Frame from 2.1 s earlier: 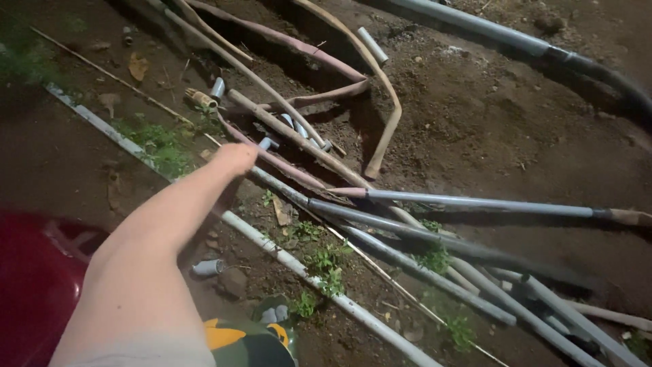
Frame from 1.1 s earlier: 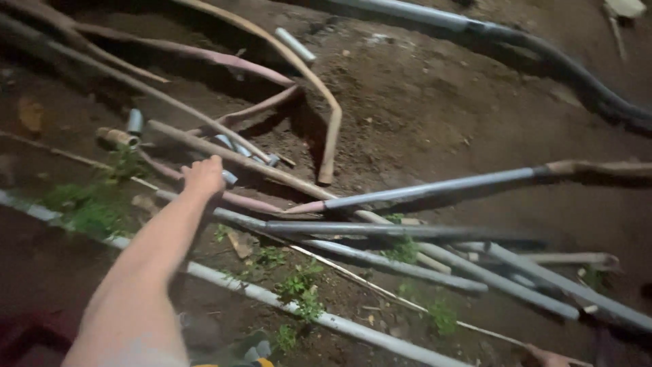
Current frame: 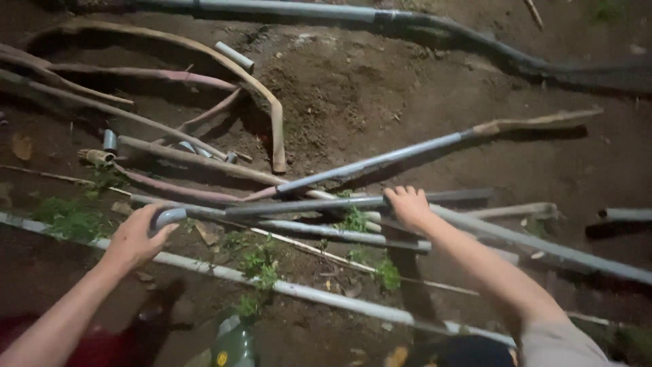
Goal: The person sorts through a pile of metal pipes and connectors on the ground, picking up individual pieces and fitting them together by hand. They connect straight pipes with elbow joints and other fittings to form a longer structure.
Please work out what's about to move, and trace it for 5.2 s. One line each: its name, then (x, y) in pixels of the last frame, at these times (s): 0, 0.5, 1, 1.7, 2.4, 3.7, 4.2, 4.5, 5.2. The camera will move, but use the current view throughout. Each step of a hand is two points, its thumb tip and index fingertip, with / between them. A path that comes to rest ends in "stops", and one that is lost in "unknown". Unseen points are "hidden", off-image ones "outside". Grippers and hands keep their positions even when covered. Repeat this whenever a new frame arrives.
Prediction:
gray PVC elbow connector: (169, 216) (180, 208) (151, 200) (282, 166) (322, 227) (327, 250) (340, 302) (379, 241) (324, 111)
long light gray PVC pipe: (342, 236) (342, 236) (342, 236) (328, 108) (640, 244) (590, 246) (604, 201) (642, 205) (633, 183)
left hand: (174, 227)/(171, 208) (184, 231)/(179, 195) (163, 223)/(145, 187) (273, 180)/(286, 151) (320, 214)/(342, 206) (343, 231)/(352, 231) (380, 261)/(382, 274) (370, 226)/(400, 222) (339, 95)/(334, 96)
right hand: (383, 214)/(387, 192) (457, 214)/(458, 206) (403, 248)/(394, 235) (479, 255)/(481, 234) (460, 220)/(472, 202) (399, 237)/(410, 224) (528, 175)/(510, 221) (585, 157)/(551, 195) (580, 104)/(554, 153)

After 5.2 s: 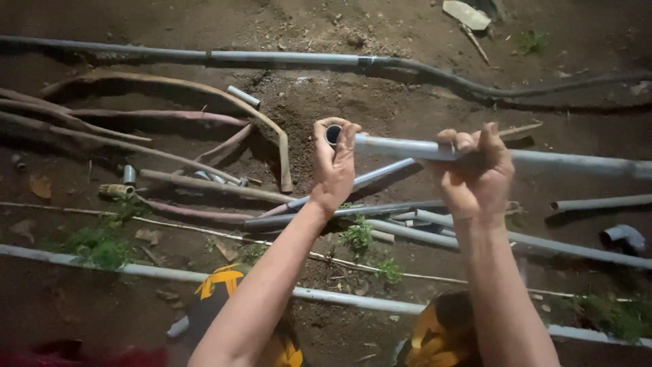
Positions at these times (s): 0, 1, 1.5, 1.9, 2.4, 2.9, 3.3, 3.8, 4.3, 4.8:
gray PVC elbow connector: (339, 137) (335, 153) (356, 159) (341, 154) (336, 150) (312, 126) (297, 128) (278, 119) (285, 126) (309, 143)
long light gray PVC pipe: (520, 161) (525, 161) (534, 157) (529, 161) (545, 155) (526, 164) (508, 162) (479, 164) (502, 157) (511, 165)
left hand: (350, 125)/(344, 126) (349, 127)/(343, 142) (382, 151)/(373, 156) (355, 133)/(352, 150) (357, 140)/(346, 146) (328, 123)/(313, 118) (348, 135)/(347, 133) (319, 126)/(325, 127) (319, 128)/(298, 134) (333, 134)/(320, 137)
right hand: (493, 122)/(483, 150) (491, 128)/(481, 155) (502, 126)/(494, 154) (497, 131)/(486, 161) (467, 133)/(453, 146) (437, 137)/(426, 148) (422, 142)/(413, 150) (451, 138)/(439, 151) (464, 140)/(451, 144) (482, 148)/(472, 152)

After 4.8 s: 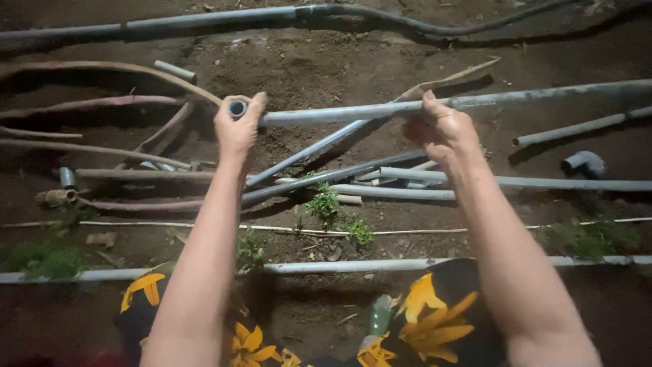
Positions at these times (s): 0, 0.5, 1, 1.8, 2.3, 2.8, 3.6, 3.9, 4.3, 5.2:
gray PVC elbow connector: (240, 110) (272, 144) (265, 150) (260, 189) (253, 182) (248, 177) (244, 175) (246, 178) (253, 182) (260, 180)
long light gray PVC pipe: (455, 103) (462, 130) (439, 137) (384, 156) (375, 163) (372, 160) (369, 161) (371, 162) (361, 165) (352, 169)
left hand: (264, 97)/(252, 102) (296, 156)/(286, 139) (289, 160)/(281, 141) (272, 191)/(266, 184) (265, 186)/(258, 176) (260, 181)/(254, 172) (256, 178)/(250, 171) (258, 179)/(252, 172) (265, 183)/(256, 179) (266, 184)/(257, 174)
right hand: (425, 89)/(418, 95) (424, 121)/(417, 129) (415, 130)/(404, 138) (368, 160)/(372, 171) (364, 166)/(366, 175) (353, 202)/(359, 200) (396, 191)/(402, 176) (406, 181)/(410, 171) (388, 181)/(392, 167) (325, 185)/(316, 168)

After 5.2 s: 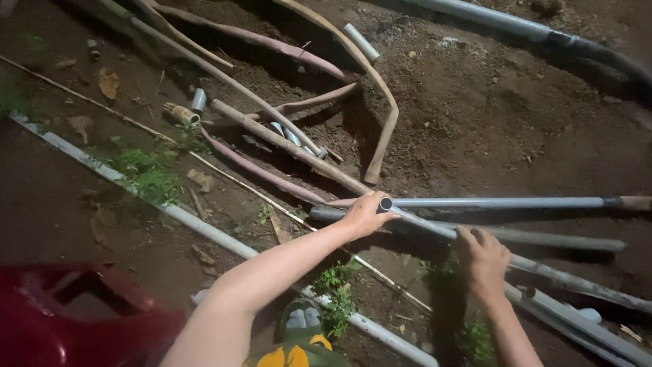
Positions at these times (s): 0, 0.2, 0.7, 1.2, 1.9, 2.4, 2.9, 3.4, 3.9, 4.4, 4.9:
long light gray PVC pipe: (520, 262) (526, 263) (525, 271) (529, 262) (536, 265) (546, 268) (548, 273) (547, 274) (551, 269) (546, 270) (561, 271)
dark gray pipe: (469, 231) (469, 231) (469, 231) (469, 231) (469, 231) (469, 231) (469, 231) (469, 231) (469, 231) (455, 241) (417, 233)
blue-gray pipe with pink and brown hose ends: (494, 203) (494, 203) (486, 203) (483, 196) (466, 186) (465, 195) (471, 196) (463, 196) stops
left hand: (396, 217)/(389, 199) (388, 221)/(385, 195) (363, 212)/(361, 193) (361, 197)/(356, 188) (345, 183)/(342, 169) (340, 187)/(342, 173) (365, 216)/(377, 192) (376, 229)/(398, 209) (387, 212)/(396, 193) (383, 239)/(380, 212) (357, 211)/(370, 200)
right hand: (456, 250)/(459, 228) (456, 248)/(460, 227) (458, 255)/(459, 241) (464, 244)/(466, 227) (476, 255)/(477, 231) (488, 253)/(488, 229) (480, 267)/(486, 241) (484, 261)/(491, 250) (486, 253)/(486, 241) (479, 258)/(485, 244) (495, 256)/(493, 239)

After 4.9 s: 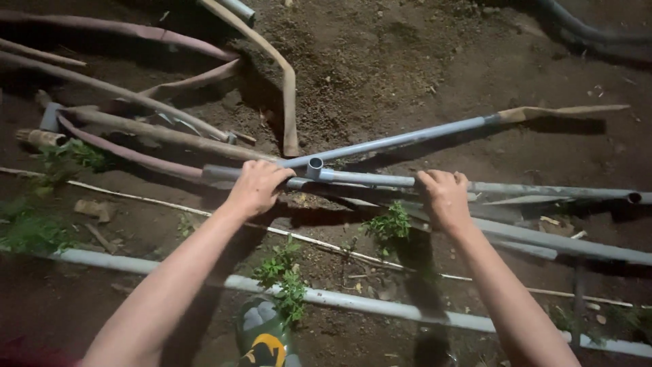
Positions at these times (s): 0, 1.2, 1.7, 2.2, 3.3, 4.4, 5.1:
long light gray PVC pipe: (479, 188) (463, 187) (457, 187) (458, 189) (427, 185) (433, 190) (431, 194)
dark gray pipe: (351, 192) (370, 198) (369, 196) (370, 197) (356, 201) (340, 199) (340, 199)
long thin tan pipe: (112, 89) (112, 89) (112, 89) (112, 89) (112, 89) (102, 85) (118, 117)
left hand: (282, 191)/(293, 174) (286, 200)/(288, 185) (294, 199)/(291, 186) (293, 200)/(290, 188) (287, 194)/(284, 188) (202, 129)/(209, 123) (232, 159)/(227, 140)
right hand: (424, 191)/(418, 177) (409, 187)/(413, 181) (404, 188)/(407, 181) (401, 196)/(405, 183) (424, 199)/(417, 179) (398, 202)/(388, 186) (393, 205)/(388, 182)

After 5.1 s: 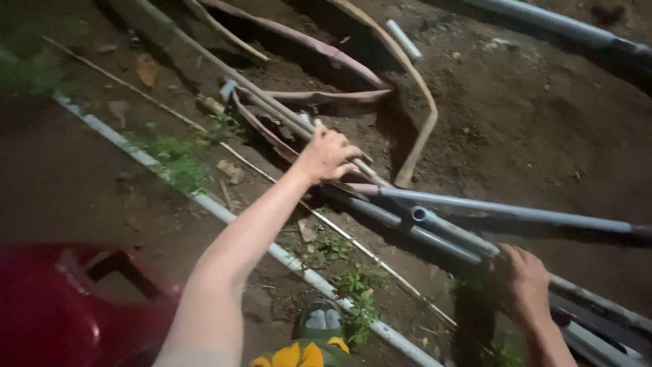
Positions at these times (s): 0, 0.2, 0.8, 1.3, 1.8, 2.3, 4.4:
gray PVC elbow connector: (421, 215) (422, 214) (419, 212) (419, 213) (416, 215) (417, 212) (402, 203)
long light gray PVC pipe: (545, 278) (541, 276) (560, 282) (569, 284) (564, 288) (574, 290) (590, 296)
long thin tan pipe: (275, 104) (270, 107) (279, 113) (278, 130) (281, 128) (271, 112) (419, 190)
left hand: (354, 169)/(357, 152) (357, 174)/(356, 159) (367, 188)/(371, 174) (375, 198)/(373, 185) (377, 195)/(378, 182) (362, 170)/(364, 158) outside
right hand: (492, 272)/(495, 247) (490, 265)/(486, 245) (471, 251)/(478, 235) (455, 241)/(465, 224) (456, 243)/(462, 236) (459, 242)/(463, 232) outside

